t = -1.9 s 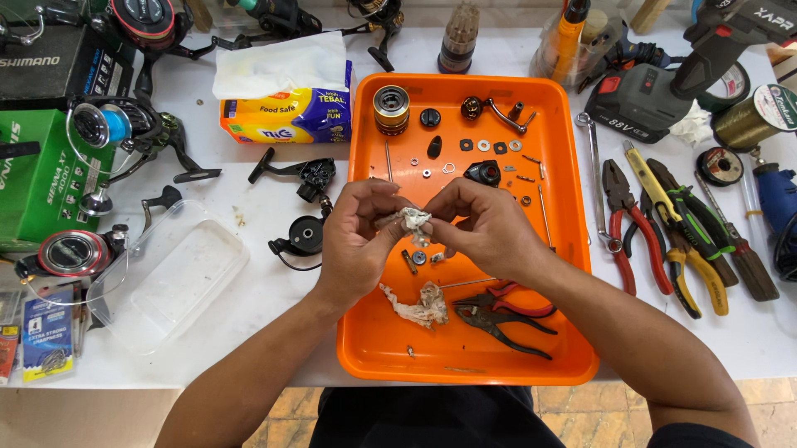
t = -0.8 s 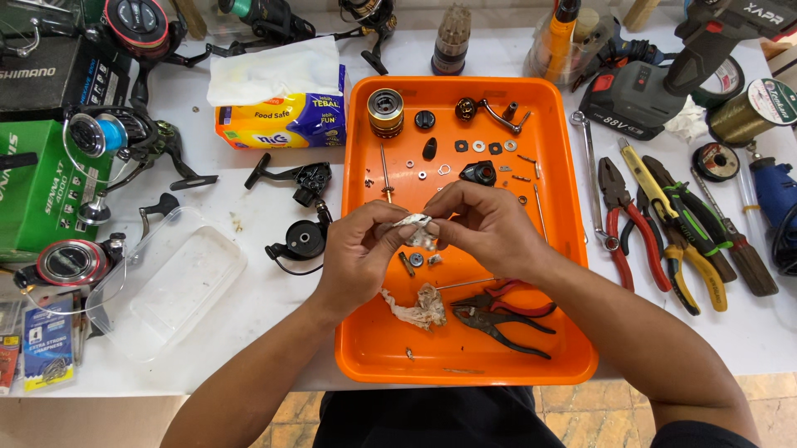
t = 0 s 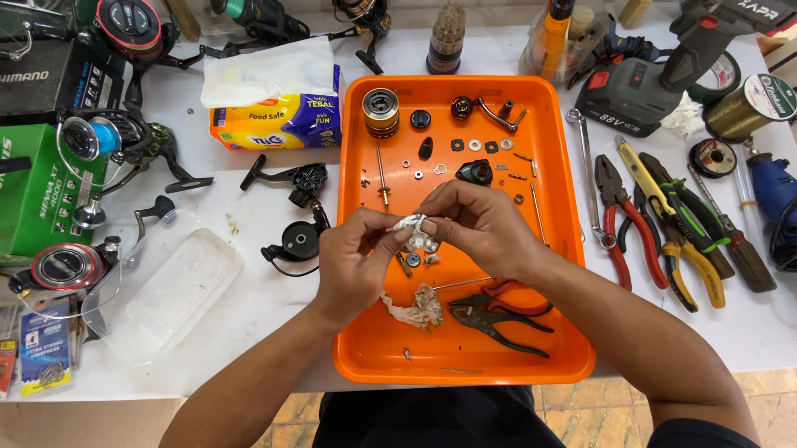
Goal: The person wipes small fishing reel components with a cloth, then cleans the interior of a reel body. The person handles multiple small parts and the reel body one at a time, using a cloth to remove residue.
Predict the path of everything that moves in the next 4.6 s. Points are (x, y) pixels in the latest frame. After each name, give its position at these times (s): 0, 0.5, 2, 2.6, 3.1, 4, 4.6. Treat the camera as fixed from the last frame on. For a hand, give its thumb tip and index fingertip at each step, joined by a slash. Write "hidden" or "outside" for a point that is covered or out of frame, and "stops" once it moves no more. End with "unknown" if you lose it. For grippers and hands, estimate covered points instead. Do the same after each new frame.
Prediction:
crumpled white tissue with grey stains: (415, 231) (411, 229) (409, 244) (412, 243) (411, 218) (416, 200) (424, 201)
left hand: (405, 229)/(404, 226) (416, 226)/(413, 220) (405, 227)/(410, 225) (414, 234)/(412, 225) (414, 231)/(402, 230) (417, 231)/(404, 214) (414, 228)/(409, 207)

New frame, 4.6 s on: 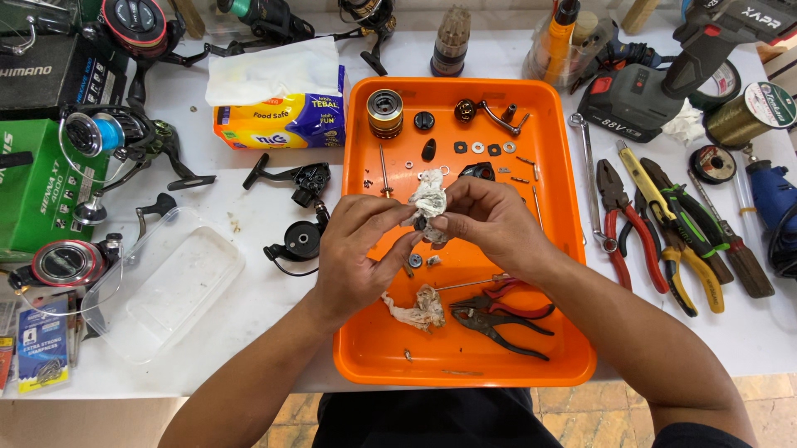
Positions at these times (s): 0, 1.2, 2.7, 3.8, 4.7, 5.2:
crumpled white tissue with grey stains: (428, 202) (422, 201) (418, 208) (417, 216) (410, 224) (412, 219)
left hand: (418, 229)/(413, 208) (408, 224)/(401, 213) (418, 231)/(409, 208) (414, 227)/(413, 209) (421, 243)/(412, 231) (422, 235)/(411, 222)
right hand: (431, 220)/(433, 213) (434, 215)/(433, 204) (431, 220)/(421, 209) (425, 227)/(426, 215) (429, 241)/(428, 229) (431, 228)/(428, 219)

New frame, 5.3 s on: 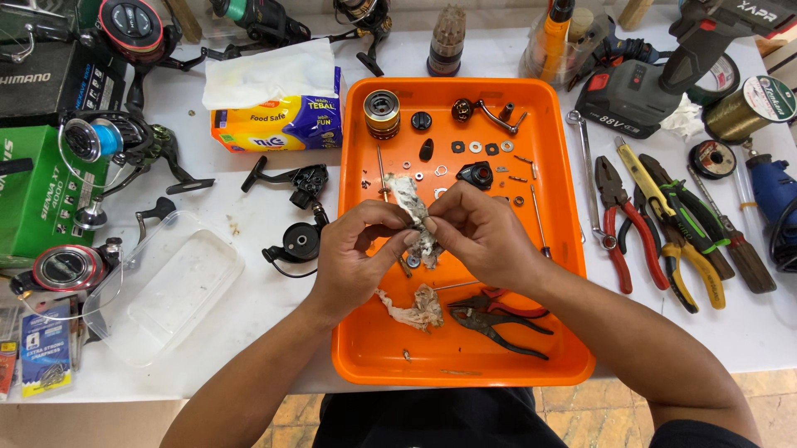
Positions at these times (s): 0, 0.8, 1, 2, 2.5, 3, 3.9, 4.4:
crumpled white tissue with grey stains: (412, 215) (437, 230) (431, 240) (439, 237) (445, 234) (440, 229) (446, 237) (444, 238)
small grey metal reel part: hidden (402, 210) (406, 213) (410, 221) (417, 228) (412, 223) (418, 227) (418, 227)
left hand: (417, 233)/(406, 225) (392, 213)/(390, 193) (400, 217)/(399, 205) (406, 223)/(402, 203) (419, 235)/(415, 217) (411, 231)/(406, 216) (417, 234)/(412, 223) (416, 235)/(412, 225)
right hand: (430, 226)/(427, 216) (437, 221)/(441, 204) (422, 231)/(416, 217) (427, 219)/(418, 212) (426, 228)/(423, 221) (427, 229)/(415, 219) (427, 223)/(423, 220) (428, 223)/(422, 221)

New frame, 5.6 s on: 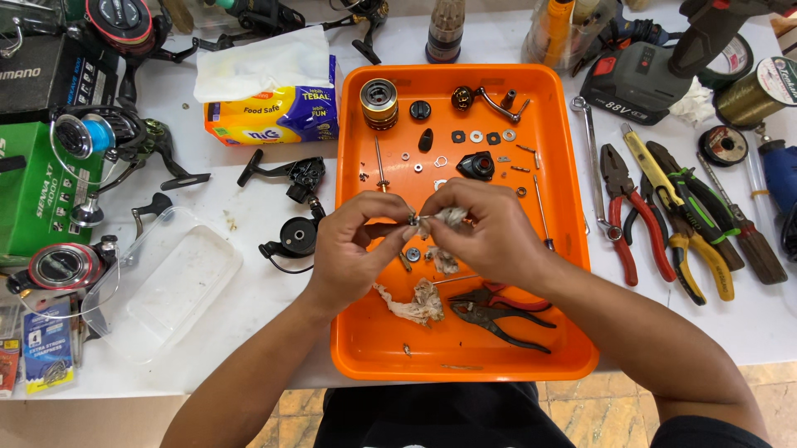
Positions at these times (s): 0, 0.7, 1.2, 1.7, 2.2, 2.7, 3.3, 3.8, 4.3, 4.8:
crumpled white tissue with grey stains: (445, 231) (457, 217) (450, 215) (463, 200) (462, 194) (451, 204) (417, 227) (374, 255) (367, 246) (388, 228)
small grey metal reel part: (413, 220) (401, 222) (411, 221) (399, 220) (393, 210) hidden hidden hidden hidden hidden
left hand: (411, 229)/(409, 211) (391, 233)/(384, 204) (409, 234)/(401, 205) (402, 226)/(395, 198) (395, 210)/(401, 185) (405, 214)/(416, 185) (369, 195)/(366, 180) (351, 192)/(346, 178) (341, 220)/(343, 186) (341, 219)/(347, 180)
right hand: (429, 221)/(425, 216) (439, 204)/(438, 195) (431, 208)/(427, 199) (437, 197)/(441, 183) (450, 178)/(456, 171) (435, 192)/(435, 181) (413, 218)/(401, 207) (366, 238)/(364, 236) (370, 242)/(369, 236) (385, 220)/(388, 219)

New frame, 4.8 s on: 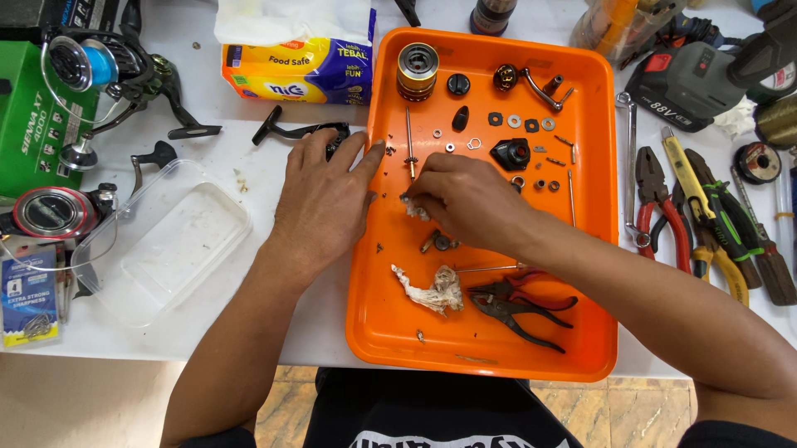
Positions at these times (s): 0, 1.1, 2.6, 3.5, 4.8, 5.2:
crumpled white tissue with grey stains: (415, 208) (430, 213) (489, 181) (475, 200) (520, 267) (520, 267)
twisted tissue with brown stains: (433, 292) (433, 292) (440, 301) (435, 303) (424, 221) (424, 200)
small white ring bushing: (475, 217) (475, 217) (475, 217) (475, 217) (475, 217) (463, 228)
left hand: (366, 192)/(377, 151) (364, 188)/(386, 128) (441, 305)/(453, 288) (433, 300)/(442, 289) (433, 221)/(435, 209) (423, 209)/(437, 206)
right hand: (413, 199)/(416, 198) (413, 208)/(410, 203) (498, 175)/(502, 180) (465, 197)/(465, 199) (480, 234)/(478, 214) (464, 236)/(449, 219)

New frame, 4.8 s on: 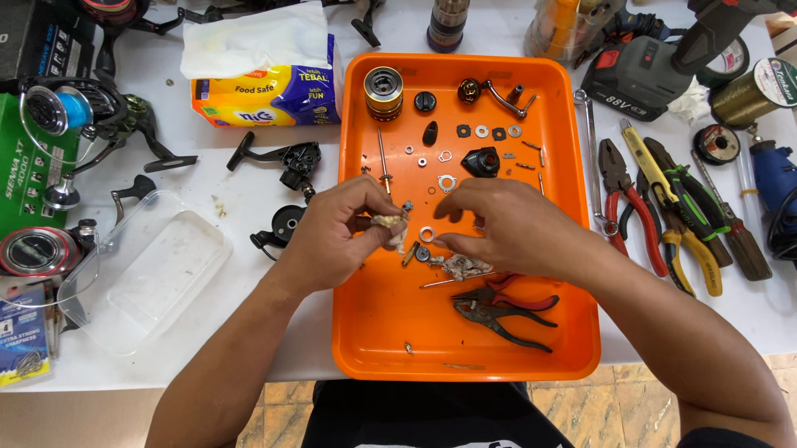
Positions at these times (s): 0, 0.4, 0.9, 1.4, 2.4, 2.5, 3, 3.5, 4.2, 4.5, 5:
twisted tissue with brown stains: (391, 229) (387, 210) (396, 222) (403, 226) (387, 207) (390, 205) (400, 224) (412, 238) (402, 229) (413, 256) (413, 305)
small white ring bushing: (426, 234) (425, 233) (433, 217) hidden hidden hidden hidden hidden hidden hidden (425, 211)
left hand: (399, 228)/(399, 217) (387, 218)/(398, 214) (398, 213)/(398, 199) (405, 222)/(406, 210) (381, 209)/(395, 185) (391, 206)/(399, 186) (401, 210)/(391, 201) (406, 234)/(409, 230) (404, 217)/(399, 207) (417, 238)/(416, 235) (285, 158)/(286, 146)
right hand: (445, 237)/(443, 219) (436, 241)/(420, 226) (423, 226)/(411, 201) (414, 227)/(409, 222) (398, 207)/(389, 192) (407, 203)/(400, 187) (411, 213)/(405, 205) (421, 245)/(418, 223) (412, 219)/(404, 213) (420, 253)/(416, 231) (398, 270)/(397, 259)

